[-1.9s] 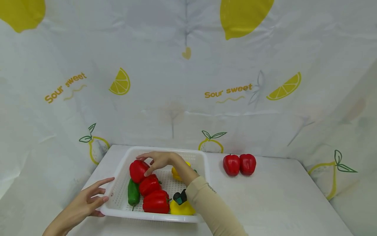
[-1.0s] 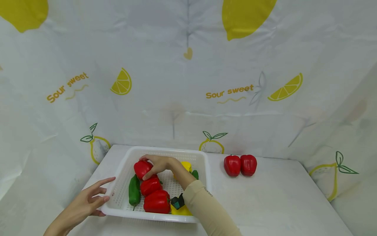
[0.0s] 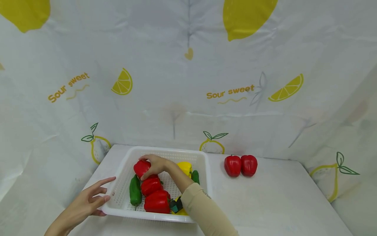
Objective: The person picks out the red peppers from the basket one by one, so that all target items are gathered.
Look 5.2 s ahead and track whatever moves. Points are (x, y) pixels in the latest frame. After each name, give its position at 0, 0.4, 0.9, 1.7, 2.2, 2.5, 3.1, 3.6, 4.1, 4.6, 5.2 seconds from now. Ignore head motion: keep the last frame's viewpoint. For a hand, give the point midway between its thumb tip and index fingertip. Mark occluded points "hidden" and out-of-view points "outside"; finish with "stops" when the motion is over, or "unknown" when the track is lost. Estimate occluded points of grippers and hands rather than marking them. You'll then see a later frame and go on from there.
red bell pepper: (142, 169) (144, 163) (150, 151) (172, 139) (196, 135) (208, 139) (231, 145) (245, 154) (262, 159) (267, 160) (272, 158)
right hand: (143, 170) (145, 164) (151, 152) (173, 140) (199, 136) (211, 140) (236, 146) (250, 155) (263, 156) (272, 157) (278, 153)

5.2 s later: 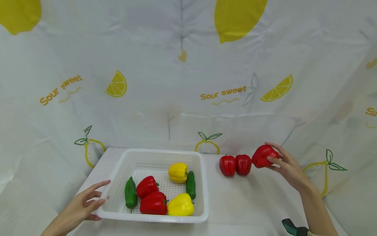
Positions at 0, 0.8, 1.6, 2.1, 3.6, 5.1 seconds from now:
red bell pepper: (265, 157) (265, 161) (260, 166) stops
right hand: (271, 152) (266, 160) (262, 165) (262, 164) (249, 154) (169, 154)

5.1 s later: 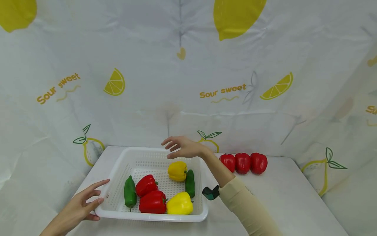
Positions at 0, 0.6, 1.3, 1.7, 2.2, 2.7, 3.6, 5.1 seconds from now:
red bell pepper: (146, 185) (146, 185) (146, 186) (147, 186) (148, 176) (155, 160) (181, 147) (222, 144)
right hand: (168, 153) (153, 174) (150, 185) (150, 185) (151, 174) (161, 157) (187, 144) (227, 142)

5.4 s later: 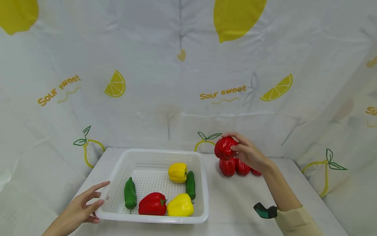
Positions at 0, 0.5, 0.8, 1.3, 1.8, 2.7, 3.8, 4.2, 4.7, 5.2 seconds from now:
red bell pepper: (226, 148) (229, 152) (232, 154) (236, 162) (236, 170) (234, 186) stops
right hand: (231, 145) (231, 152) (233, 154) (237, 162) (238, 172) (235, 185) (235, 182) (237, 181) (235, 167) (210, 165)

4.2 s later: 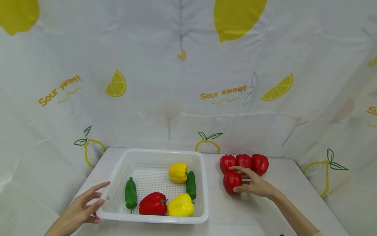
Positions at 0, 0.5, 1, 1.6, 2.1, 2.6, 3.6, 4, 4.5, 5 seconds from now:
red bell pepper: (153, 204) (153, 204) (153, 204) (153, 204) (153, 204) (153, 204) (153, 205) (153, 205) (152, 195) (158, 177)
right hand: (237, 181) (235, 167) (210, 165) (179, 175) (160, 183) (151, 199) (156, 206) (155, 206) (152, 197) (159, 177)

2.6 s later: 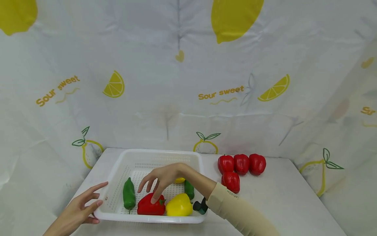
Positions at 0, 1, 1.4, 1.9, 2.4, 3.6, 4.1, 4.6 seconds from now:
red bell pepper: (151, 205) (152, 205) (152, 205) (150, 195) (156, 177) (209, 154) (232, 155) (243, 158)
right hand: (149, 199) (154, 206) (153, 206) (150, 197) (158, 177) (215, 154) (239, 154) (253, 155)

